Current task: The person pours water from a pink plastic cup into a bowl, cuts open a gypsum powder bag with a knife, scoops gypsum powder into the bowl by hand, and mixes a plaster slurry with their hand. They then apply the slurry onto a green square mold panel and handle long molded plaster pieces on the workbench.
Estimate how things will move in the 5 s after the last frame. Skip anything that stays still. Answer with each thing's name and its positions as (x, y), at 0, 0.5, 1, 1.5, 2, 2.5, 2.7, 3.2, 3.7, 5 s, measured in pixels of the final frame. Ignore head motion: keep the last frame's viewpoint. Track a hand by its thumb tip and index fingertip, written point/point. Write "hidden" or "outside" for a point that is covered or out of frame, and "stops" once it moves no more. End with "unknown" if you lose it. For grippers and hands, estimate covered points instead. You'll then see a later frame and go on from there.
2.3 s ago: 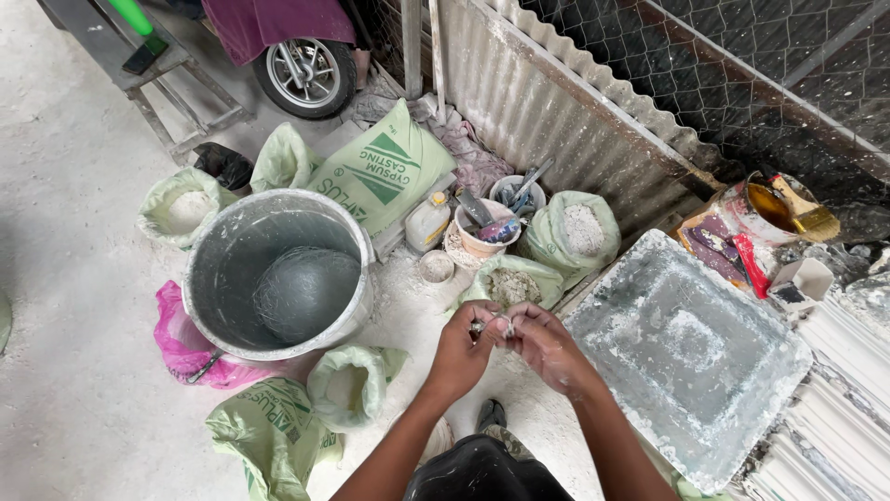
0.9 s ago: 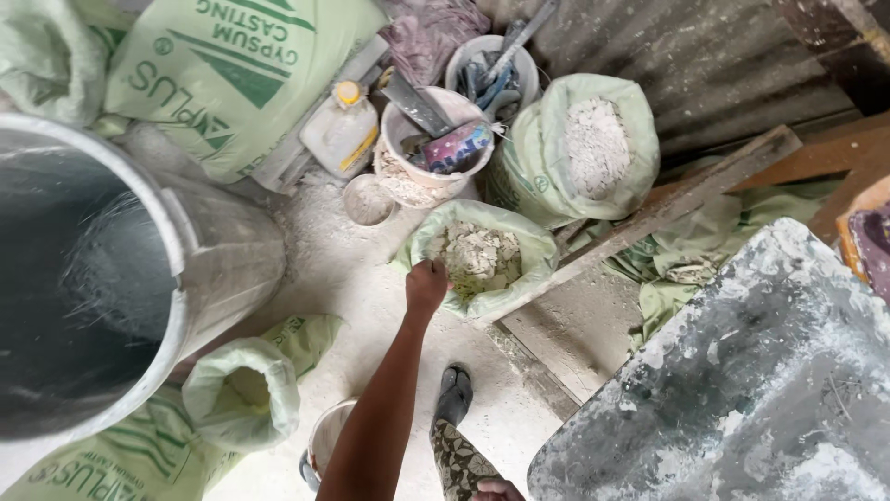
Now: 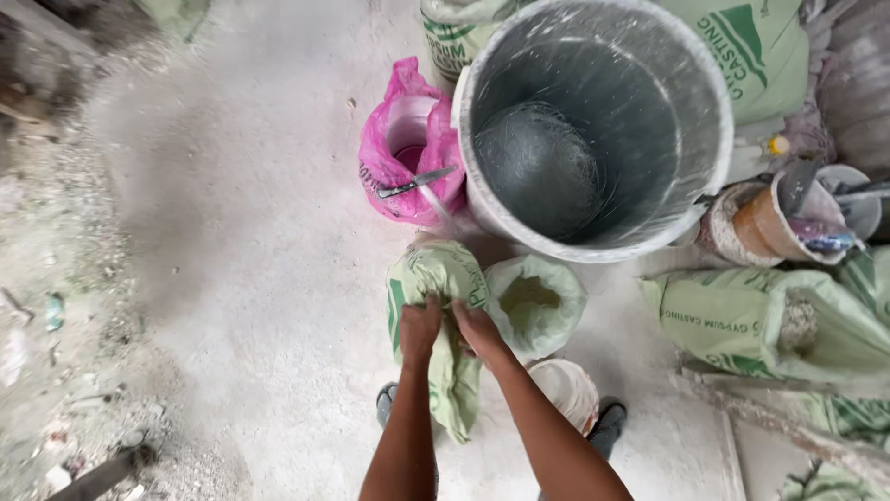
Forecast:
light green gypsum powder bag with white liner: (439, 323) (439, 324) (447, 320) (435, 318) (438, 322) (442, 336) (446, 338) (445, 314) (452, 306) (435, 292)
left hand: (430, 296)/(417, 315) (388, 297)/(373, 289) (372, 330)/(374, 302) (383, 316)/(390, 282) (364, 291)/(360, 276) (393, 279)/(388, 272) (393, 278)/(383, 268) (385, 251)/(373, 227) (475, 245)/(470, 231) (376, 247)/(357, 244)
right hand: (474, 313)/(475, 332) (485, 299)/(494, 295) (495, 322)/(511, 322) (490, 352)/(502, 334) (489, 373)/(500, 367) (477, 345)/(487, 302) (502, 310)/(500, 285) (486, 260)/(501, 245) (461, 342)/(480, 316) (504, 319)/(509, 304)

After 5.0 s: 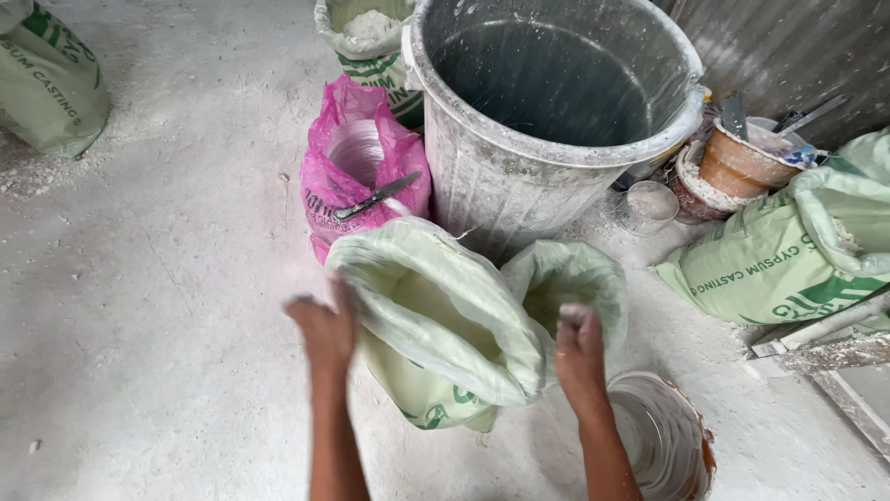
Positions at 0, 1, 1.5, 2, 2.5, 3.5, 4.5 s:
light green gypsum powder bag with white liner: (434, 323) (455, 337) (438, 333) (426, 330) (426, 330) (426, 330) (446, 344)
plaster-coated orange mixing bowl: (656, 438) (656, 438) (656, 438) (656, 438) (641, 450) (555, 480) (551, 473)
left hand: (344, 276)/(317, 291) (448, 265)/(440, 269) (375, 270)/(337, 282) (315, 321)/(307, 322) (595, 450)/(574, 447) (499, 499)/(489, 469) (424, 301)/(412, 261)
right hand: (533, 320)/(530, 305) (508, 336)/(503, 335) (487, 317)/(505, 300) (600, 300)/(591, 295) (705, 429)/(706, 432) (604, 428)/(615, 421) (439, 339)/(434, 346)

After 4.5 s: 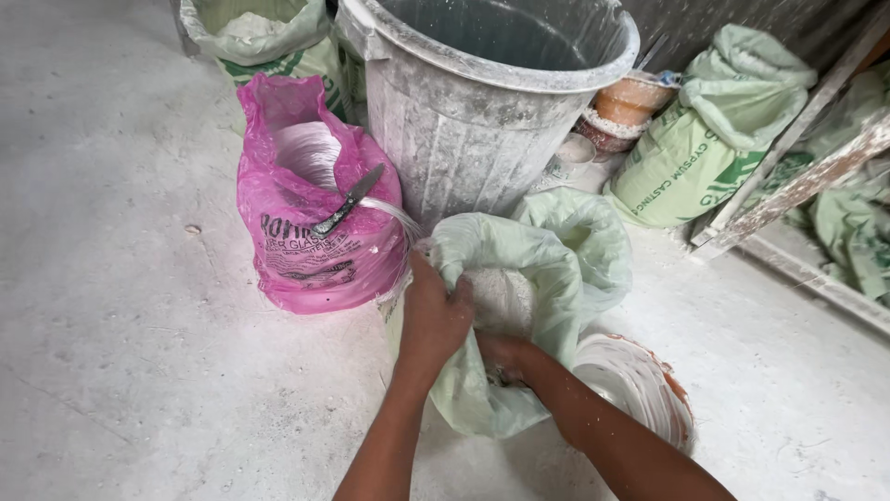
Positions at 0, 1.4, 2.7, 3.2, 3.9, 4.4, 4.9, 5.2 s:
light green gypsum powder bag with white liner: (489, 320) (455, 311) (475, 321) (478, 313) (465, 319) (463, 318) (482, 320) (483, 318)
left hand: (460, 278)/(428, 243) (471, 363)/(398, 345) (464, 378)/(413, 344) (482, 370)/(423, 335) (492, 377)/(428, 372) (471, 384)/(415, 358) (467, 392)/(416, 374) (459, 399)/(423, 380)
right hand: (451, 333)/(444, 345) (661, 366)/(615, 351) (431, 368)/(426, 368) (472, 352)/(471, 342) (627, 391)/(613, 384) (578, 341)/(579, 319) (462, 355)/(467, 348) (447, 334)/(440, 337)

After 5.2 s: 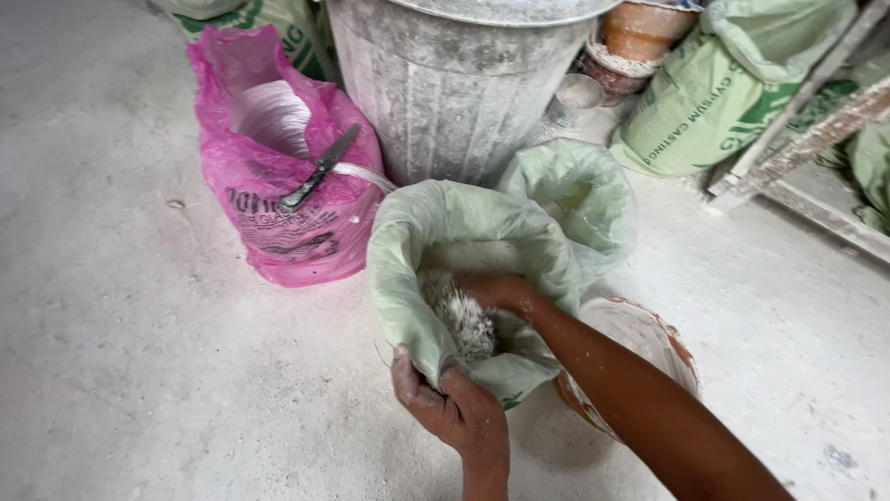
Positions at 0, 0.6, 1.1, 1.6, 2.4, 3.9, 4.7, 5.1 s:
light green gypsum powder bag with white liner: (473, 285) (471, 294) (470, 291) (474, 295) (469, 298) (474, 299) (462, 299) (460, 301)
left hand: (445, 371)/(406, 354) (444, 373)/(426, 342) (469, 349)/(405, 332) (472, 347)/(410, 339) (445, 370)/(413, 335) (459, 340)/(391, 335) (430, 359)/(396, 330) (433, 364)/(386, 336)
right hand: (442, 300)/(437, 303) (460, 304)/(443, 309) (523, 294)/(494, 290) (639, 328)/(611, 325) (447, 308)/(443, 283) (648, 320)/(619, 319) (461, 313)/(456, 297) (436, 335)/(433, 327)

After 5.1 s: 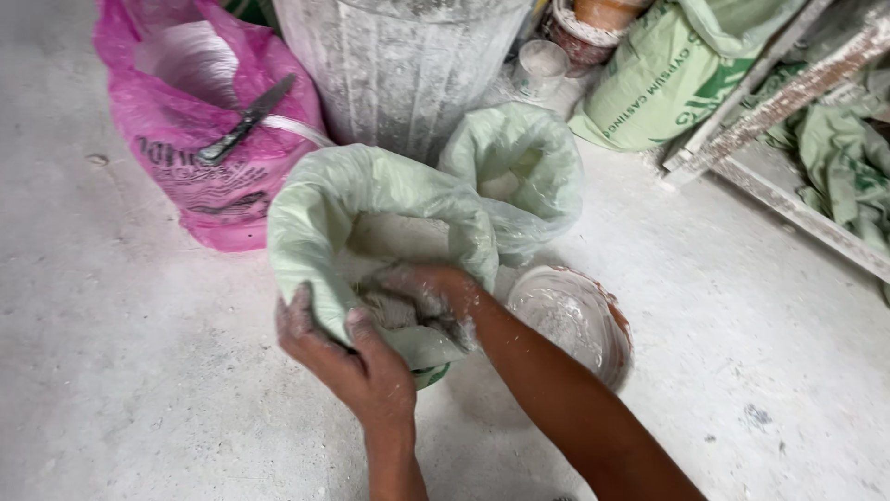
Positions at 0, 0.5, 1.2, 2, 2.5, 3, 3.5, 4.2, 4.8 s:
plaster-coated orange mixing bowl: (566, 328) (566, 328) (567, 338) (568, 331) (568, 331) (568, 331) (567, 338) outside hidden
left hand: (349, 321)/(302, 292) (406, 410)/(404, 414) (518, 368)/(501, 368) (413, 427)/(432, 395) (459, 418)/(471, 417) (515, 383)/(493, 375) (514, 382)/(497, 381) (741, 494)/(695, 480) outside
right hand: (377, 299)/(376, 292) (549, 306)/(543, 301) (573, 319)/(581, 309) (361, 282)/(364, 276) (435, 264)/(410, 267) (567, 303)/(552, 310) (602, 326)/(601, 324) outside outside

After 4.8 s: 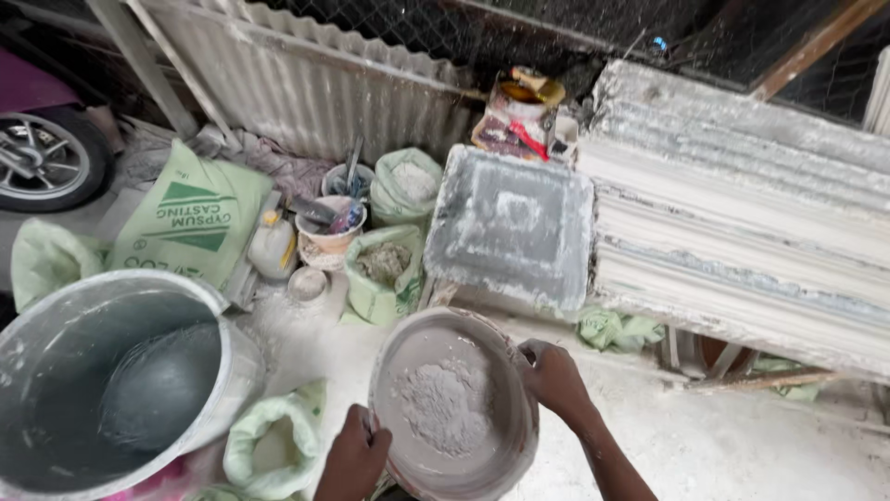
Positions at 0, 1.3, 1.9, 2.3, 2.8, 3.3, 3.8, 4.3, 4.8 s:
plaster-coated orange mixing bowl: (453, 404) (485, 210) (352, 172) (406, 176) (421, 185) (425, 153) stops
green square mold panel with gray back: (510, 227) (510, 227) (510, 227) (510, 227) (510, 227) (510, 227) (506, 250) (497, 258) (495, 191)
left hand: (387, 431)/(368, 421) (401, 272)/(393, 275) (308, 200)/(302, 199) (373, 182)/(374, 181) (394, 187)/(392, 186) (392, 215)/(385, 210) (433, 251)/(428, 248) (414, 232)/(408, 235) (400, 175)/(392, 180)
right hand: (516, 361)/(522, 361) (527, 228)/(537, 234) (406, 213)/(408, 214) (447, 206)/(448, 210) (456, 204)/(460, 205) (427, 208)/(434, 205) (560, 281)/(565, 281) (580, 271)/(580, 279) (595, 227)/(596, 233)

